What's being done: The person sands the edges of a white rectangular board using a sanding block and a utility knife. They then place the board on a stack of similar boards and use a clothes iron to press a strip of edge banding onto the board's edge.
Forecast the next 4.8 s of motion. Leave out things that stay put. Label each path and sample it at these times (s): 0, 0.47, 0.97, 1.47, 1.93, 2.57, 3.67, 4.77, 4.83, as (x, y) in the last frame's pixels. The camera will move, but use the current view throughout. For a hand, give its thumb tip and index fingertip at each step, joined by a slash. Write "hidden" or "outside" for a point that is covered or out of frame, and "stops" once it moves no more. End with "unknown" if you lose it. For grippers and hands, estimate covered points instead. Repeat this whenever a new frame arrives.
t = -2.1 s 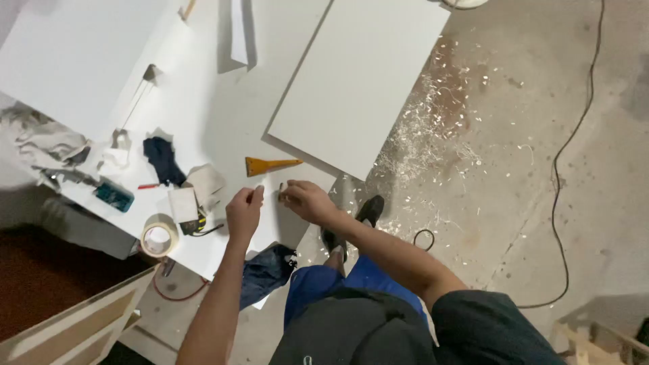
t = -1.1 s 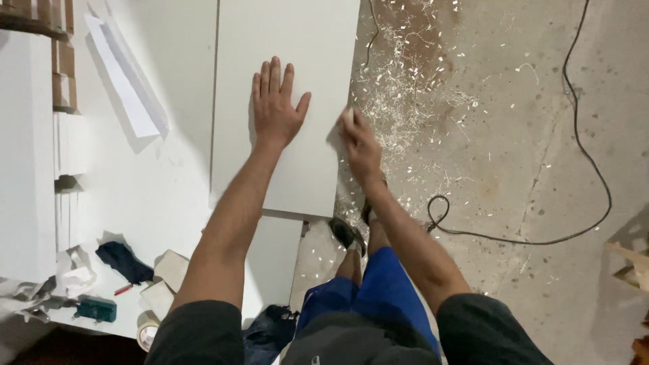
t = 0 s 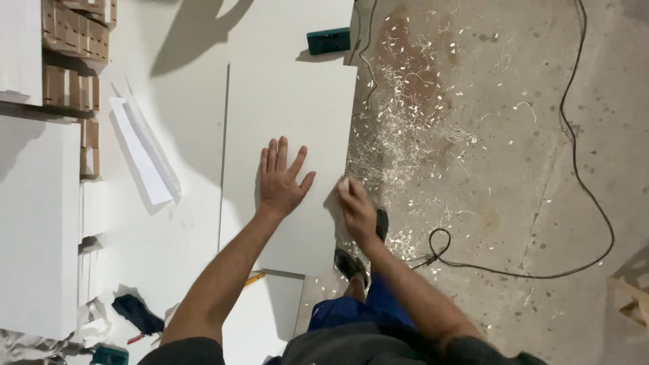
small sanding block: (345, 188) (353, 127) (354, 53) (351, 96) (346, 203) (335, 238) (332, 244) (348, 82) (341, 126)
right hand: (341, 188)/(340, 177) (346, 138)/(345, 125) (349, 67)/(348, 55) (349, 110)/(347, 95) (341, 226)/(339, 216) (333, 253)/(329, 246) (331, 252)/(326, 246) (349, 104)/(342, 90) (341, 138)/(333, 126)

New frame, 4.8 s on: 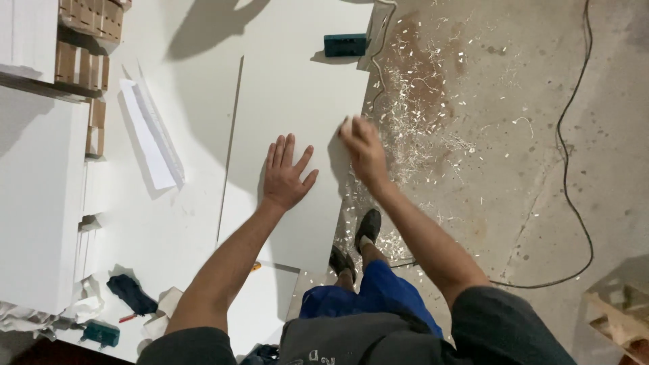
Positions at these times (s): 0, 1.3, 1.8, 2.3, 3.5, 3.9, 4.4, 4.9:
small sanding block: (347, 128) (314, 266) (322, 241) (339, 140) (277, 304) stops
right hand: (346, 140)/(340, 127) (314, 284)/(310, 279) (324, 256)/(316, 248) (339, 155)/(333, 149) (302, 253)/(302, 219) (337, 98)/(361, 73) (326, 195)/(335, 182) (333, 261)/(336, 262)

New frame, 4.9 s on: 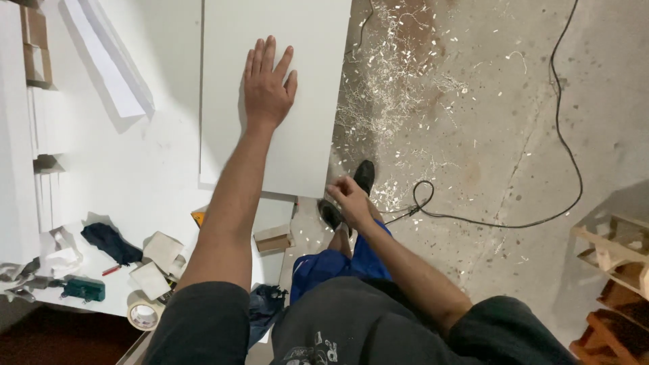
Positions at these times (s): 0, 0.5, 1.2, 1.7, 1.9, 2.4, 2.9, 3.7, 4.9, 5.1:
white rectangular board: (272, 81) (272, 81) (272, 81) (272, 81) (269, 82) outside (324, 71) (282, 92) (269, 83) (269, 83)
left hand: (293, 70)/(291, 48) (293, 71)/(291, 49) (295, 72)/(293, 49) (259, 62)/(233, 41) (232, 67)/(195, 63) (115, 10)/outside (195, 107)/(149, 4) (234, 92)/(210, 87) (286, 84)/(264, 60) (286, 85)/(264, 62)
right hand: (330, 187)/(333, 189) (335, 143)/(330, 140) outside (324, 102)/(327, 103) (315, 92)/(322, 93) (385, 38)/(417, 23) outside (329, 83)/(331, 91) (280, 194)/(278, 189) (252, 228)/(251, 217)

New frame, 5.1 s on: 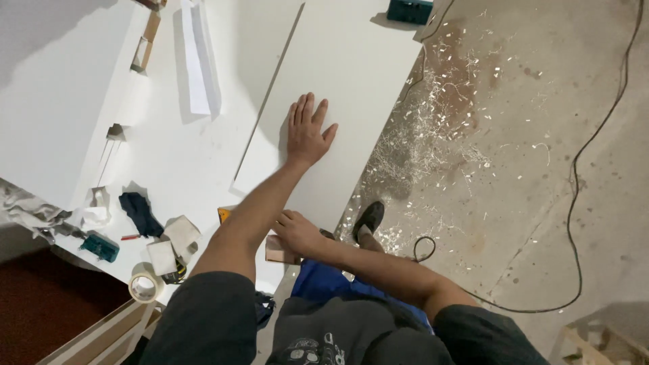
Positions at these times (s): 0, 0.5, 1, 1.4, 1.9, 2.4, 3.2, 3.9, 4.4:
teal edge trimmer: (409, 11) (409, 11) (414, 15) (364, 224) (334, 244) (338, 234) (424, 55) (398, 0) (398, 0)
left hand: (337, 125)/(326, 102) (337, 124)/(327, 102) (338, 125)/(329, 102) (344, 132)/(332, 104) (343, 132)/(330, 105) (345, 134)/(330, 105) (346, 137)/(337, 109) (345, 133)/(338, 110) (341, 133)/(335, 111)
right hand: (270, 236)/(272, 226) (371, 107)/(370, 104) (418, 17)/outside (368, 219)/(373, 206) (338, 238)/(344, 226) (341, 225)/(350, 212) (423, 40)/(424, 45) outside (432, 29)/(432, 29)

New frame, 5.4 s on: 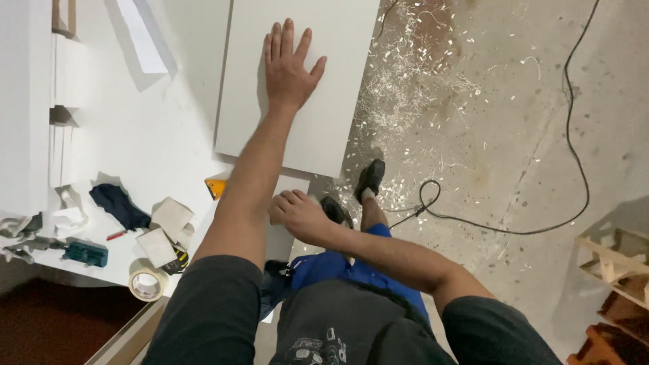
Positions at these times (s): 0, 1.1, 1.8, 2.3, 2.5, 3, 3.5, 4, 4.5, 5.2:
small sanding block: (276, 215) (343, 166) (356, 107) (355, 115) (377, 9) outside outside (364, 58) (341, 139) (339, 157)
left hand: (323, 57)/(308, 30) (320, 58)/(307, 31) (325, 58)/(310, 30) (331, 62)/(312, 28) (334, 62)/(322, 25) (336, 66)/(324, 28) (336, 67)/(324, 28) (337, 63)/(325, 24) (328, 59)/(317, 28) (327, 60)/(316, 31)
right hand: (279, 214)/(274, 208) (339, 180)/(344, 166) (362, 109)/(351, 125) (355, 94)/(355, 78) (374, 25)/(380, 4) outside outside (370, 46)/(371, 28) (343, 141)/(340, 129) (337, 171)/(338, 156)

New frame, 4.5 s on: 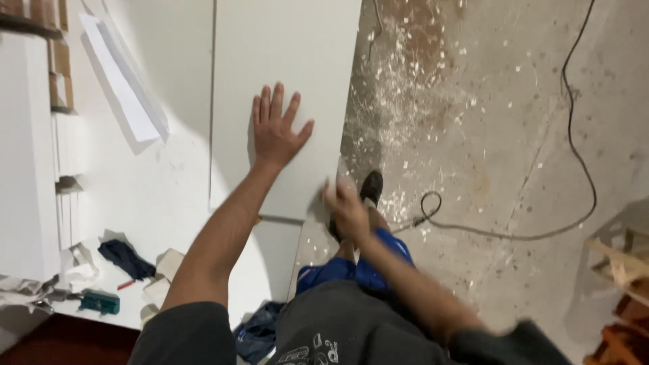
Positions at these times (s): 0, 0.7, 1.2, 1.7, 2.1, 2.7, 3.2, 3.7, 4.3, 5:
small sanding block: (331, 189) (330, 204) (261, 268) (266, 264) stops
yellow blade scraper: (258, 220) (258, 220) (258, 220) (289, 235) (313, 246) (326, 225) (341, 152) (356, 66) (405, 47) (336, 199)
left hand: (311, 122)/(298, 96) (310, 122)/(298, 97) (309, 122)/(298, 98) (309, 122)/(298, 99) (310, 121)/(300, 98) (311, 121)/(300, 97) (312, 118)/(301, 95) (311, 118)/(300, 95) (310, 115)/(301, 93) (324, 190)/(323, 189)
right hand: (330, 199)/(325, 189) (327, 223)/(326, 213) (258, 274)/(248, 277) (257, 258)/(264, 248) (314, 241)/(305, 241) (326, 217)/(317, 218) (339, 142)/(331, 144) (356, 53)/(348, 57) (403, 44)/(402, 45) (341, 212)/(343, 193)

